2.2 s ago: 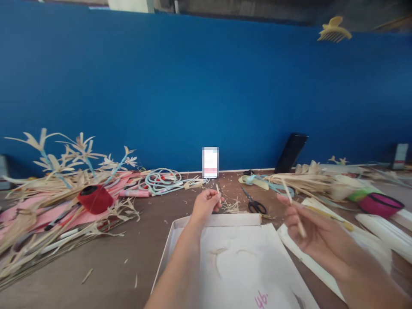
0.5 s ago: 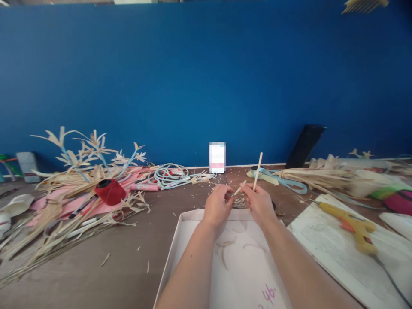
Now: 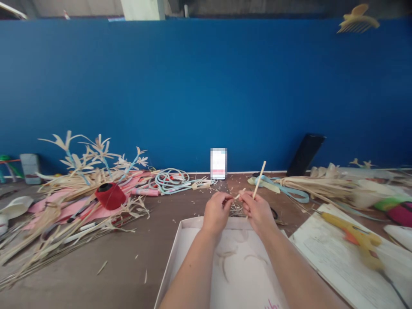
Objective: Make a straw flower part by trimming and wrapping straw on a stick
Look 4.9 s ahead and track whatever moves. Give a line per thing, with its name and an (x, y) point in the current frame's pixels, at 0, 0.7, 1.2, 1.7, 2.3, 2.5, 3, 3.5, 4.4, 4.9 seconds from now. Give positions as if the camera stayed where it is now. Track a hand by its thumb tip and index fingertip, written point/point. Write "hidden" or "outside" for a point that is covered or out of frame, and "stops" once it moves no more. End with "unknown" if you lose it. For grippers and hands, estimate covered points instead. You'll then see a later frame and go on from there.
thin wooden stick: (257, 185) (256, 188) (240, 186) (224, 192) (233, 193) (241, 185) (232, 195) (228, 189) (254, 184) (259, 183)
short straw strip: (238, 196) (236, 197) (225, 186) (230, 193) (232, 196) (235, 193) (229, 189) (234, 193) stops
left hand: (231, 201)/(234, 200) (233, 201)/(235, 198) (222, 190)/(222, 193) (228, 193)/(227, 197) (232, 194)/(231, 198) (230, 194)/(229, 197) (226, 192)/(226, 195) (232, 195)/(231, 200) (231, 196)/(229, 199) (229, 195)/(227, 199)
right hand: (241, 191)/(242, 196) (242, 191)/(244, 195) (241, 191)/(236, 187) (231, 197)/(228, 203) (236, 191)/(239, 208) (243, 189)/(246, 204) (233, 200)/(229, 196) (234, 195)/(232, 207) (245, 190)/(240, 190) (244, 194)/(245, 192)

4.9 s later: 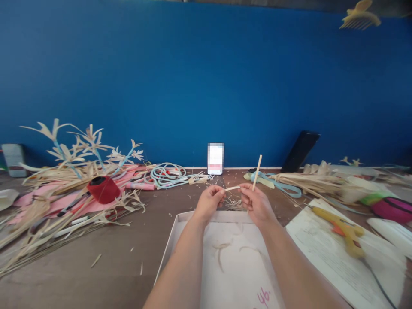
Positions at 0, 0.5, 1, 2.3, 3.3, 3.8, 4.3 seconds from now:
thin wooden stick: (256, 178) (257, 178) (256, 180) (254, 184) (262, 186) stops
wide pale yellow husk piece: (261, 180) (261, 180) (261, 180) (261, 180) (261, 180) (249, 174) hidden
left hand: (226, 190)/(224, 194) (227, 191)/(224, 194) (227, 192)/(225, 196) (221, 199)/(212, 209) (214, 190)/(212, 201) stops
right hand: (241, 189)/(241, 186) (243, 188)/(243, 187) (241, 188)/(243, 188) (259, 193)/(257, 181) (242, 191)/(236, 186) (246, 175)/(251, 176) unknown

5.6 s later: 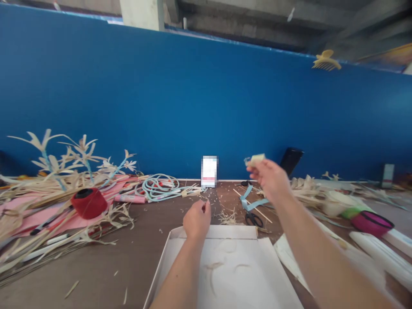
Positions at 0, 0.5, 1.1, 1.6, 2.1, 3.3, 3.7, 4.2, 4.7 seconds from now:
wide pale yellow husk piece: (256, 160) (232, 186) (215, 194) (215, 190) (215, 195) (219, 198) (218, 199) (217, 197) (216, 196)
light blue ribbon: (251, 199) (259, 201) (250, 196) (266, 183) (277, 202) stops
left hand: (208, 202)/(206, 213) (215, 201)/(217, 198) (213, 198)/(213, 197) (213, 198)/(214, 198) (214, 198)/(213, 195) (217, 204)/(216, 204) (217, 205)/(217, 206) (215, 204)/(216, 206) (210, 198)/(209, 199)
right hand: (256, 161)/(253, 159) (228, 202)/(227, 190) (247, 196)/(250, 190) (265, 167)/(266, 169) unknown

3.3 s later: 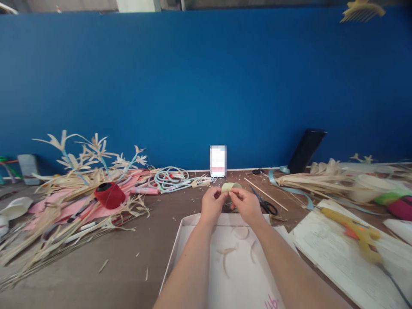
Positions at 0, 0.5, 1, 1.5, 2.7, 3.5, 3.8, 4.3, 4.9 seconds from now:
wide pale yellow husk piece: (229, 187) (227, 188) (227, 187) (225, 185) (312, 169) stops
long thin straw strip: hidden hidden hidden (246, 185) hidden (234, 187) (234, 188) (239, 185) (237, 185)
left hand: (226, 193)/(226, 193) (227, 194)/(226, 195) (225, 193)/(226, 195) (219, 188)/(219, 188) (283, 156)/(288, 149) (228, 194)/(229, 187) (229, 196)/(232, 197) (229, 196)/(231, 197) (226, 195)/(228, 196)
right hand: (231, 193)/(228, 193) (231, 193)/(227, 193) (231, 193)/(227, 193) (253, 185)/(251, 184) (255, 188)/(250, 189) (234, 189)/(230, 187) (238, 187)/(233, 183) (249, 184)/(247, 180) (246, 187)/(245, 179)

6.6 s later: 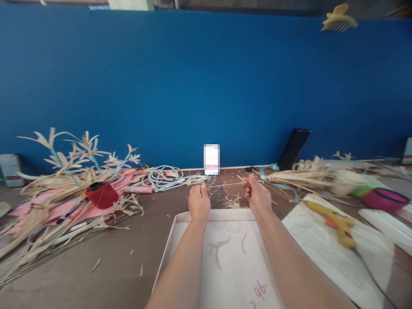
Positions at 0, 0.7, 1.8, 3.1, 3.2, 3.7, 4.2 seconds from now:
long thin straw strip: (227, 185) (231, 186) (232, 191) (252, 188) (253, 188) (243, 190) (236, 189)
left hand: (203, 185)/(207, 191) (215, 192)/(217, 192) (218, 190)/(218, 185) (218, 189)/(213, 175) (211, 186)/(214, 178) (220, 190)/(220, 182) (229, 195)/(231, 196)
right hand: (250, 175)/(245, 178) (260, 173)/(253, 175) (222, 190)/(221, 191) (239, 179)/(237, 179) (237, 179)/(235, 180) (223, 189)/(223, 177) (222, 196)/(219, 178)

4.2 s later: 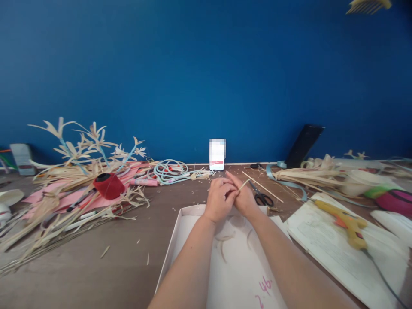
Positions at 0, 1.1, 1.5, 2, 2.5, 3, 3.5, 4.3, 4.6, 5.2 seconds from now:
long thin straw strip: (243, 185) (234, 182) (230, 183) (230, 183) (229, 181) (233, 180) (244, 180) (237, 182) (236, 181) (233, 179)
left hand: (236, 191)/(238, 191) (229, 187)/(224, 174) (223, 186)/(225, 189) (223, 186)/(225, 190) (223, 185)/(225, 188) (221, 185)/(225, 188) (223, 185)/(226, 188) (226, 188)/(228, 187) (225, 183)/(226, 185) (230, 193)/(227, 194)
right hand: (228, 192)/(226, 173) (236, 178)/(233, 176) (235, 177)/(233, 183) (239, 176)/(234, 181) (233, 181)/(231, 179) (244, 174)/(242, 172) (237, 176)/(234, 176) (245, 174)/(242, 178) (237, 177)/(236, 183) (237, 176)/(234, 179)

